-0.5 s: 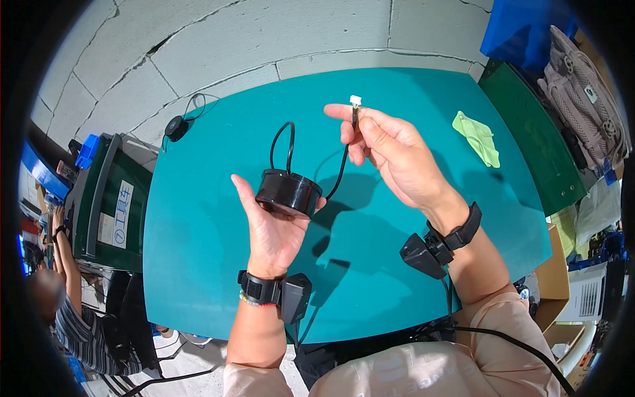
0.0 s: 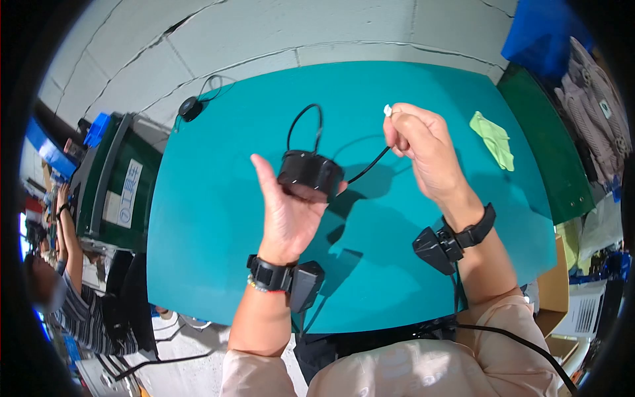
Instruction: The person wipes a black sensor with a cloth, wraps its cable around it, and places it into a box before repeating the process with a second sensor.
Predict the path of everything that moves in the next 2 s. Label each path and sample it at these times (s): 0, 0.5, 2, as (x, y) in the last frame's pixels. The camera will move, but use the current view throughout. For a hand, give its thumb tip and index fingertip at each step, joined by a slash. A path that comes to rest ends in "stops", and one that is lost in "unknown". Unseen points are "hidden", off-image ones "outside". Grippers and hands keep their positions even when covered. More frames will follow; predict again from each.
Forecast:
black round sensor with cable: (311, 176) (340, 178) (596, 242)
left hand: (250, 158)/(312, 159) (338, 173)/(323, 139) (453, 252)/(446, 202)
right hand: (391, 119)/(375, 136) (351, 173)/(351, 141) (597, 259)/(595, 245)

